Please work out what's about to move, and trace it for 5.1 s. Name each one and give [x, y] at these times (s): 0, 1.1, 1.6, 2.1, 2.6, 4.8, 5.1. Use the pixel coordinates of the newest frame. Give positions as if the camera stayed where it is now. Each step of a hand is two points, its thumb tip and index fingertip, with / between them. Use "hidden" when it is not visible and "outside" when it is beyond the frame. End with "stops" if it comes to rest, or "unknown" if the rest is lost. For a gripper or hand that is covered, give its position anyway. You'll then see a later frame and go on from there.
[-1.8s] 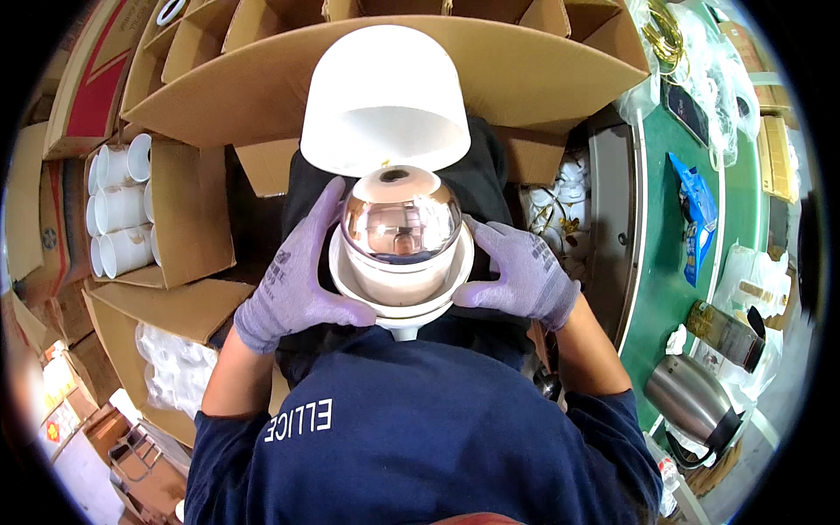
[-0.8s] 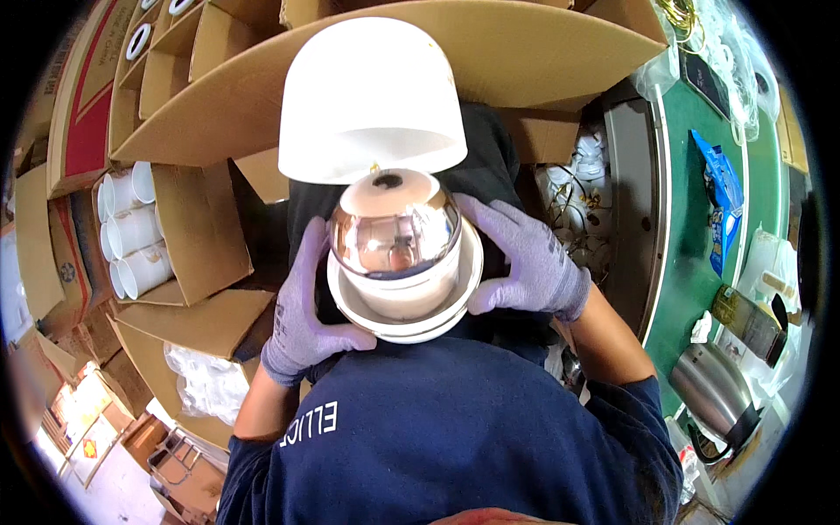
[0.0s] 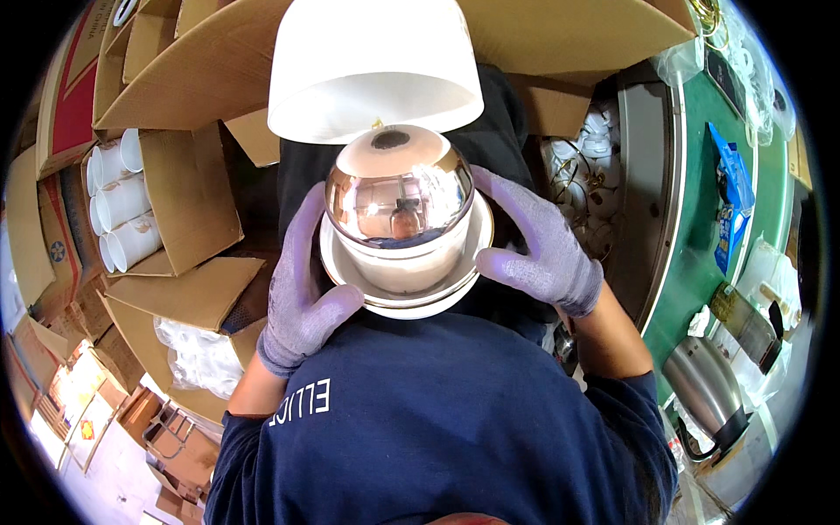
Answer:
white jug upper body with handle: [407, 289] [405, 332] [394, 395] [366, 421] [377, 365] [399, 270] [399, 270]
white jug base shell: [375, 68] [377, 193] [385, 272] [340, 322] [366, 261] [379, 182] [379, 182]
clear plastic bag: hidden hidden hidden hidden hidden [177, 314] [156, 325]
left hand: [364, 293]/[319, 189] [366, 308]/[239, 90] [329, 224]/[309, 144] [246, 120]/[267, 64] [287, 162]/[328, 86] [204, 316]/[184, 335] [148, 326]/[153, 327]
right hand: [471, 268]/[472, 173] [461, 238]/[499, 50] [532, 126]/[508, 36] [464, 464]/[356, 176] [444, 247]/[422, 82] outside outside

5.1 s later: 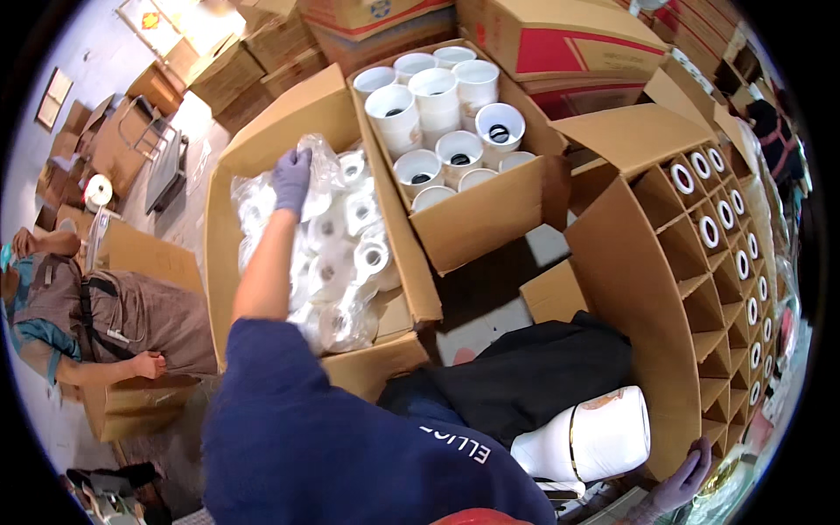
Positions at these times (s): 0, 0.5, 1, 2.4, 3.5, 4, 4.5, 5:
white jug upper body with handle: [543, 450] [543, 450] [543, 450] [543, 450] [566, 434] [592, 430] [598, 434] [590, 429]
clear plastic bag: [315, 168] [737, 285] [769, 347] [632, 427] [581, 435] [596, 425] [620, 435] [610, 431]
white jug lid with gold trim: hidden hidden hidden hidden hidden [634, 491] [637, 438] [629, 443]
left hand: [316, 158]/[311, 162] [693, 339]/[750, 181] [696, 392]/[730, 376] [573, 439]/[593, 436] [566, 428]/[580, 408] [589, 420]/[617, 383] [597, 439]/[632, 399] [573, 430]/[598, 408]
right hand: [701, 448]/[709, 434] [773, 358]/[774, 344] [730, 405]/[758, 390] [591, 469]/[602, 471] [580, 473]/[593, 478] [609, 496]/[642, 499] [613, 479]/[658, 419] [621, 476]/[647, 418]

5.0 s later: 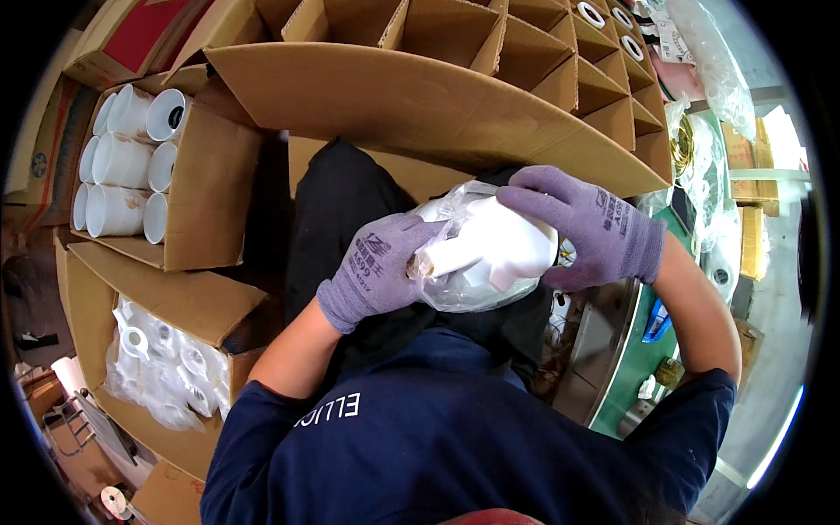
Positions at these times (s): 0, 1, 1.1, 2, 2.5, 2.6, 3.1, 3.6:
white jug upper body with handle: [462, 256] [477, 283] [515, 274] hidden hidden hidden hidden hidden
white jug base shell: hidden [540, 241] [573, 224] hidden hidden hidden hidden hidden
clear plastic bag: [475, 249] [492, 274] [526, 258] hidden hidden hidden hidden hidden
white jug lid with gold trim: [516, 239] [501, 296] [532, 269] hidden hidden hidden hidden hidden
white jug upper body with handle: hidden hidden hidden hidden hidden hidden [145, 324] [122, 296]
left hand: [445, 275]/[446, 232] [460, 349]/[457, 272] [481, 376]/[505, 294] [92, 329]/[89, 334] [111, 227]/[99, 226] [118, 199]/[111, 204] [146, 310]/[123, 326] [105, 367]/[98, 326]
right hand: [551, 275]/[504, 196] [486, 360]/[524, 293] [499, 333]/[536, 274] unknown

